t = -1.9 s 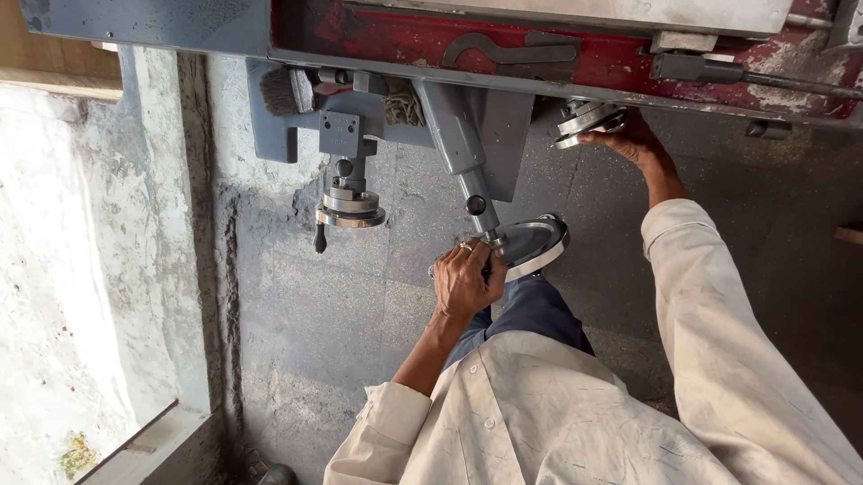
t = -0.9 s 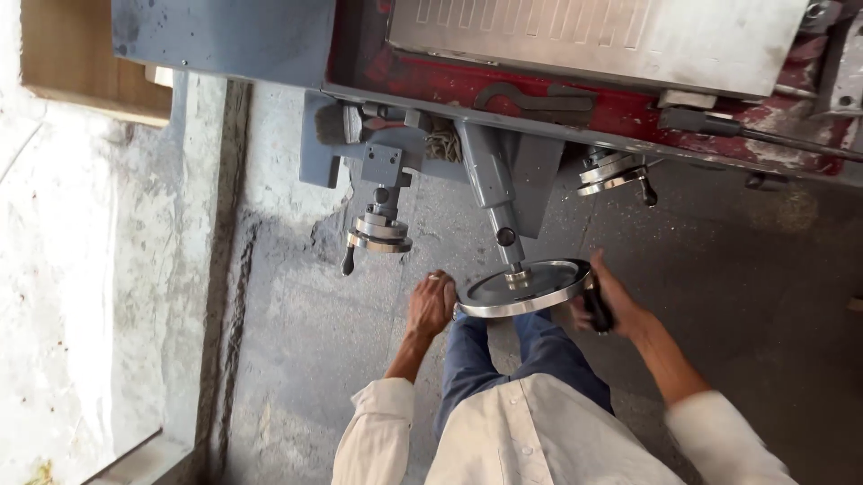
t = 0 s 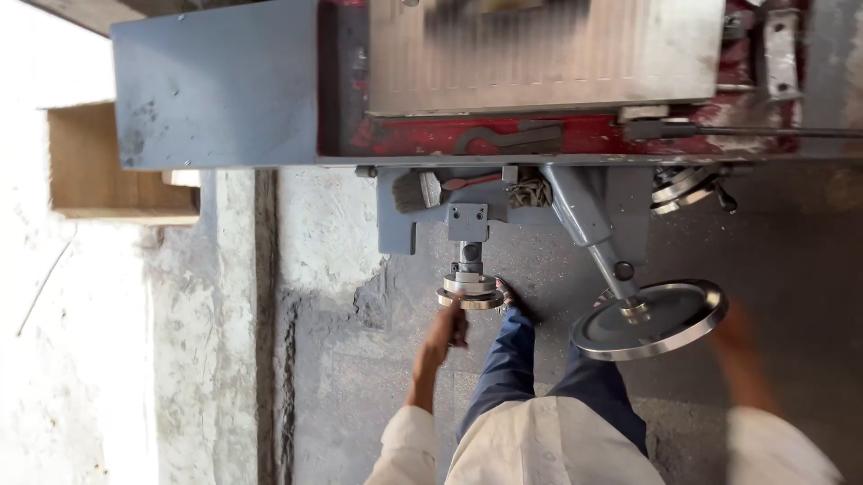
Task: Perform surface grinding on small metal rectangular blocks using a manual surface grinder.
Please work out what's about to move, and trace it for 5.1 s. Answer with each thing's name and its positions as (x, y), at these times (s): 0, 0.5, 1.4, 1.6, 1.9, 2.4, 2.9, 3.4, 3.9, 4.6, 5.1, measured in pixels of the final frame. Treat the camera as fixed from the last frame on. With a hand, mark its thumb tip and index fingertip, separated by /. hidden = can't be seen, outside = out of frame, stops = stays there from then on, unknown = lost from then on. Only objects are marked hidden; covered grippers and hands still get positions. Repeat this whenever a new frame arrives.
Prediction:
large chrome-rimmed handwheel: (649, 321) (662, 325) (668, 330) (668, 329) (678, 333) (661, 319) (653, 307) (668, 320) (655, 314) (658, 318) (644, 315)
small chrome handwheel with dial and black handle: (469, 296) (472, 324) (475, 328) (479, 334) (487, 343) (474, 339) (472, 357) (482, 388) (459, 385) (464, 364) (452, 369)
left hand: (457, 291)/(459, 325) (507, 327)/(511, 332) (482, 322)/(493, 314) (463, 293)/(482, 302) (459, 295)/(478, 302) (448, 290)/(462, 299) (437, 292)/(473, 317) (461, 303)/(487, 316) (451, 305)/(489, 306) (490, 305)/(490, 300) (496, 326)/(487, 326)
right hand: (578, 376)/(581, 343) (592, 370)/(612, 339) (714, 304)/(722, 296) (650, 371)/(658, 353) (613, 375)/(619, 378) (610, 338)/(618, 318) (713, 307)/(719, 291) (586, 352)/(599, 366) (608, 327)/(612, 317) (597, 371)/(597, 370) (692, 344)/(681, 336)

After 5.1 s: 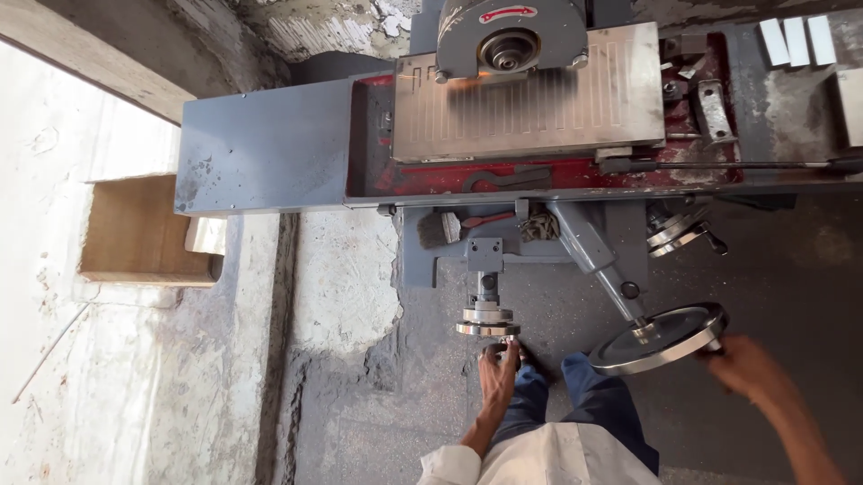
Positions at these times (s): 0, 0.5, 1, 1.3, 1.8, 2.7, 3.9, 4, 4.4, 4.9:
large chrome-rimmed handwheel: (658, 338) (673, 339) (674, 340) (679, 345) (668, 337) (680, 344) (661, 337) (660, 337) (665, 336) (669, 342)
left hand: (516, 342)/(507, 346) (537, 340)/(535, 335) (523, 339)/(509, 323) (507, 338)/(491, 337) (466, 314)/(482, 321) (483, 328)/(489, 316) (480, 318)/(480, 342) (471, 314)/(486, 334) (461, 315)/(506, 319) (513, 325)/(512, 325)
right hand: (708, 364)/(697, 358) (609, 374)/(618, 376) (638, 388)/(646, 390) (591, 386)/(595, 392) (665, 335)/(672, 323) (610, 389)/(613, 394) (602, 369)/(611, 377) (641, 339)/(652, 328) (598, 383)/(603, 393) (661, 391)/(662, 383)

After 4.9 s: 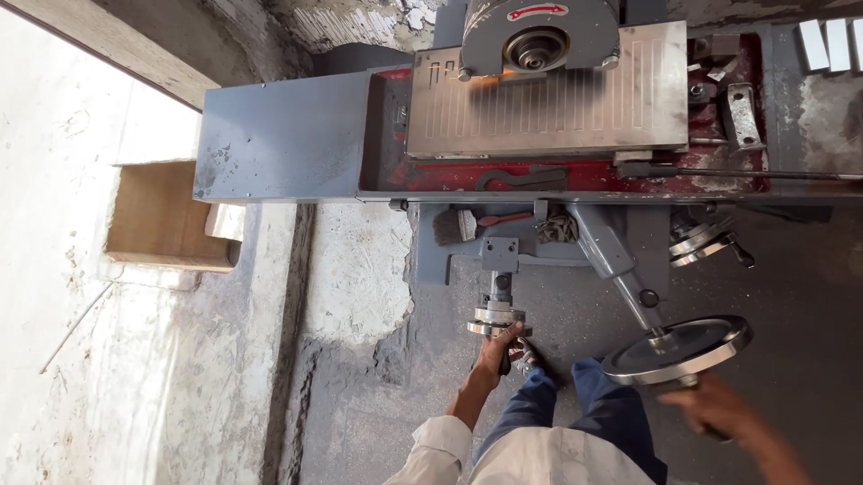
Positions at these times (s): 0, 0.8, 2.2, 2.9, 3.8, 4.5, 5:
left hand: (519, 326)/(517, 326) (533, 327)/(511, 324) (506, 326)/(497, 319) (508, 339)/(499, 318) (492, 326)/(482, 309) (472, 307)/(504, 327) (483, 312)/(510, 331)
right hand: (665, 400)/(666, 392) (650, 356)/(659, 353) (604, 373)/(613, 382) (634, 395)/(625, 399) (610, 373)/(619, 374) (636, 387)/(645, 393) (663, 385)/(687, 405)

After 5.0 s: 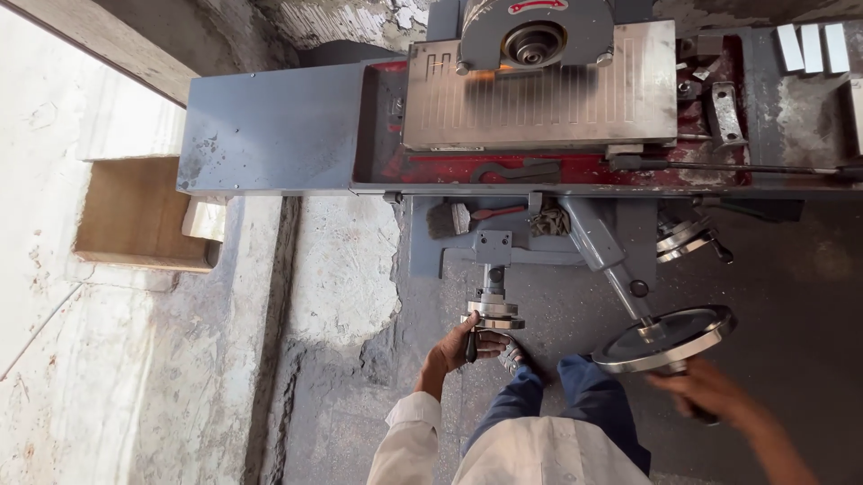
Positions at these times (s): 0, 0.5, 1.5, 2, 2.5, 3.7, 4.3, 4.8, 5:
left hand: (475, 309)/(502, 329) (501, 319)/(510, 326) (537, 340)/(494, 330) (530, 332)/(530, 330) (515, 336)/(510, 328) (454, 318)/(468, 327) (464, 314)/(464, 316) (457, 323)/(480, 323) (465, 314)/(508, 321)
right hand: (650, 379)/(673, 398) (595, 369)/(604, 384) (588, 383)/(596, 390) (623, 350)/(634, 345) (711, 336)/(721, 336) (586, 383)/(600, 371) (591, 384)/(595, 394) (720, 342)/(725, 337) (645, 351)/(655, 338)

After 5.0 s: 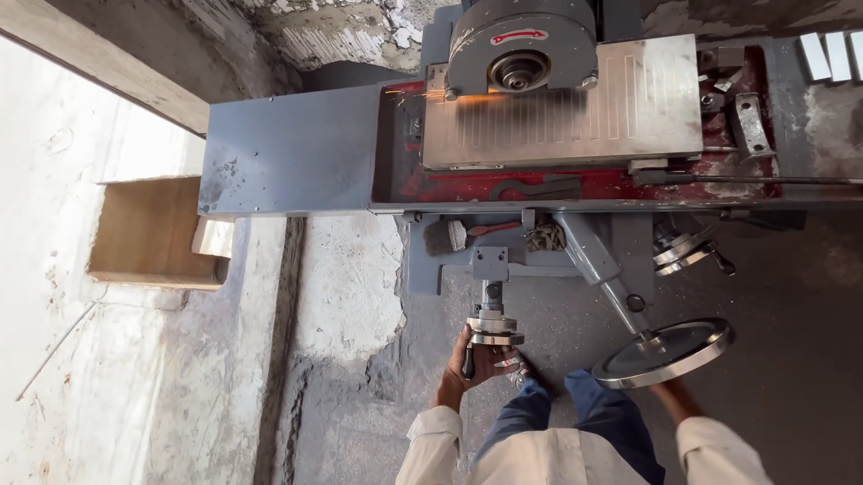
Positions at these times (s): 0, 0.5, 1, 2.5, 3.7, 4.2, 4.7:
left hand: (465, 324)/(507, 330) (492, 333)/(504, 336) (527, 341)/(490, 337) (492, 339)/(474, 334) (455, 327)/(506, 334) (512, 330)/(504, 324) (506, 348)/(499, 329)
right hand: (645, 357)/(655, 344) (690, 338)/(694, 334) (586, 393)/(586, 397) (594, 384)/(609, 402) (714, 339)/(718, 337) (589, 383)/(603, 401) (623, 371)/(625, 355)

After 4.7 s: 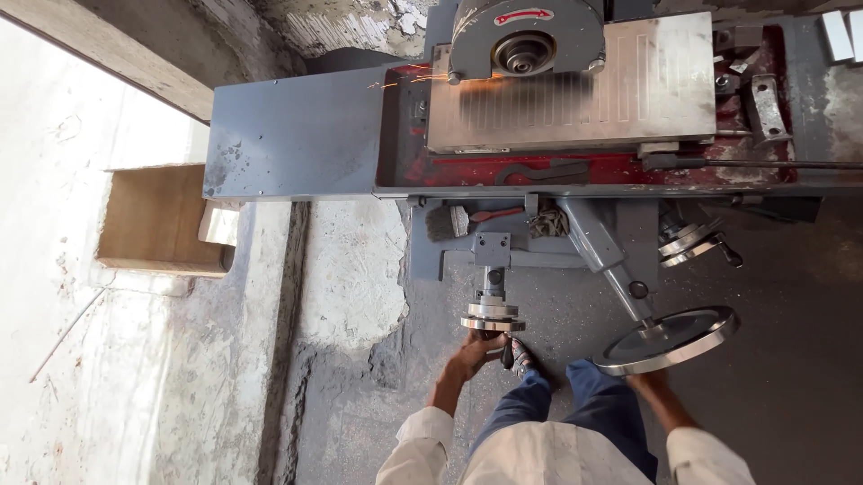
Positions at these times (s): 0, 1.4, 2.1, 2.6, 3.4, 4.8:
left hand: (510, 339)/(502, 321) (487, 320)/(490, 328) (532, 318)/(528, 346) (538, 329)/(531, 340) (469, 333)/(457, 323) (448, 309)/(480, 335)
right hand: (627, 366)/(629, 349) (699, 328)/(707, 327) (734, 338)/(745, 336) (600, 382)/(618, 406) (609, 374)/(620, 379) (600, 381)/(608, 396)

